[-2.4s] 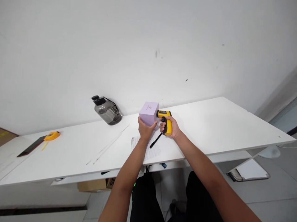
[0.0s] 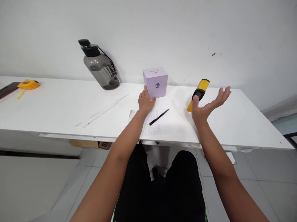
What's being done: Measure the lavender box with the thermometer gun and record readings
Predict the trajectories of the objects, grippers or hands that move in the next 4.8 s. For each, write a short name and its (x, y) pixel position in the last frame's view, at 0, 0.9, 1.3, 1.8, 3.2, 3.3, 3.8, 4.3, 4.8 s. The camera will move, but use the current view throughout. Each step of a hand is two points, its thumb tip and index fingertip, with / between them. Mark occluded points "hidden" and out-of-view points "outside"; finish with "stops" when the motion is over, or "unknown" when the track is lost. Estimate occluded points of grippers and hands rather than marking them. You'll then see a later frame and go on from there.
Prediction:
black pen: (159, 117) (157, 116) (184, 121) (173, 125) (175, 123) (174, 125) (174, 124) (177, 124) (161, 118)
right hand: (195, 98)/(221, 86) (166, 116)/(166, 115) (165, 120)/(171, 124) (156, 126)/(168, 130) (159, 125)/(169, 130) (159, 125)/(169, 131) (159, 124)/(170, 129) (162, 117)/(164, 123) (178, 105)/(179, 97)

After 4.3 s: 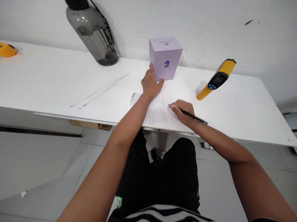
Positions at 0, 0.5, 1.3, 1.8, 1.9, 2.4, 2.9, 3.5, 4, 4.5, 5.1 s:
yellow and black thermometer gun: (217, 80) (217, 80) (177, 78) (179, 77) (179, 78) (178, 78) (180, 78) (181, 76) (193, 73) (187, 70) (189, 77)
black pen: (188, 114) (169, 105) stops
lavender box: (165, 59) (165, 59) (165, 59) (168, 59) (168, 58) (169, 58) (173, 58) stops
left hand: (163, 79)/(152, 63) (164, 79)/(149, 61) (162, 80)/(150, 63) (162, 80)/(154, 65) (162, 80)/(155, 65) (160, 81)/(157, 67) stops
right hand: (170, 104)/(171, 111) (188, 91)/(191, 82) (164, 82)/(171, 80) (171, 75)/(172, 79) (174, 74)/(171, 80) (183, 69)/(170, 74) (184, 69)/(175, 73) (184, 66)/(174, 73) (182, 75)/(185, 78) (183, 82)/(190, 71) (185, 88)/(190, 81)

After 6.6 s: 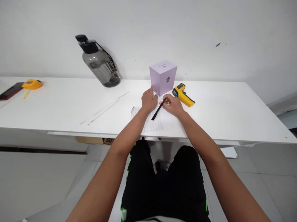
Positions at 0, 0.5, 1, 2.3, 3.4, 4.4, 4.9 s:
black pen: (159, 109) (174, 101) (171, 101) (173, 99) (175, 104) (159, 101) (159, 101)
left hand: (156, 95)/(153, 86) (156, 96)/(155, 88) (158, 96)/(156, 88) (160, 96)/(156, 87) (158, 96)/(154, 88) (163, 101)/(155, 87) (162, 100)/(155, 87)
right hand: (161, 103)/(163, 101) (163, 98)/(168, 105) (160, 102)/(167, 107) (162, 102)/(169, 105) (164, 95)/(167, 99) (178, 100)/(179, 92) (182, 100)/(185, 93)

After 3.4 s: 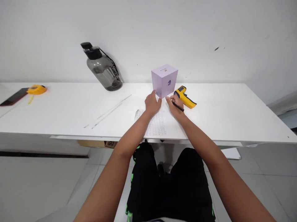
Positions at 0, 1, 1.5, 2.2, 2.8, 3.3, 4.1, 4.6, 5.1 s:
yellow and black thermometer gun: (184, 97) (180, 93) (181, 93) (181, 89) (176, 91) (175, 93) (171, 93) stops
black pen: (177, 105) (154, 113) stops
left hand: (159, 98)/(155, 90) (164, 103)/(156, 89) (164, 102)/(156, 90) (162, 102)/(156, 90) (162, 101)/(156, 89) (162, 102)/(157, 89) (160, 102)/(157, 90) stops
right hand: (166, 97)/(169, 101) (179, 101)/(180, 93) (183, 101)/(186, 95) (178, 89)/(178, 91) (170, 97)/(173, 92) (169, 94)/(171, 92) (170, 88)/(169, 89) stops

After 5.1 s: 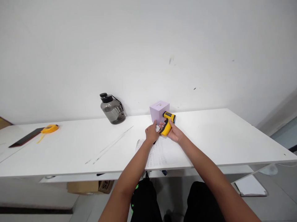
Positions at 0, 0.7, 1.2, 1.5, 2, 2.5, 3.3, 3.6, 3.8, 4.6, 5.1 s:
yellow and black thermometer gun: (168, 122) (168, 122) (168, 121) (168, 121) (170, 121) (175, 117) (174, 123) stops
black pen: (155, 142) (155, 142) (155, 142) (155, 142) (155, 142) (159, 134) (162, 128) (160, 132) (161, 134) (172, 131) (173, 131)
left hand: (159, 131)/(156, 120) (159, 131)/(156, 120) (160, 131)/(157, 120) (160, 131)/(157, 120) (162, 131)/(157, 120) (163, 134)/(159, 130) (161, 129)/(161, 131) (163, 127)/(162, 130) (165, 127)/(162, 132) (158, 123)/(153, 132) (158, 123)/(154, 132)
right hand: (168, 118)/(166, 120) (168, 118)/(165, 120) (168, 117)/(166, 120) (169, 116)/(165, 120) (170, 116)/(168, 120) (175, 125)/(177, 119) (175, 128)/(175, 119) (167, 128)/(163, 123) (166, 128)/(164, 126) (162, 131)/(170, 136) (162, 131)/(168, 136)

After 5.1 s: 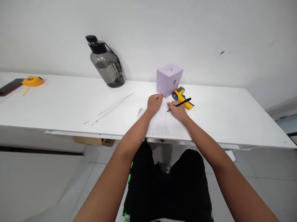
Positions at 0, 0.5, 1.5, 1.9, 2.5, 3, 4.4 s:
black pen: (179, 104) (178, 105) (178, 104) (179, 104) (179, 103) (179, 103) (164, 110)
right hand: (167, 103)/(172, 109) (166, 104)/(173, 110) (168, 103)/(174, 109) (169, 103)/(174, 108) (169, 103)/(175, 108) (168, 104)/(174, 109) (176, 101)/(184, 92)

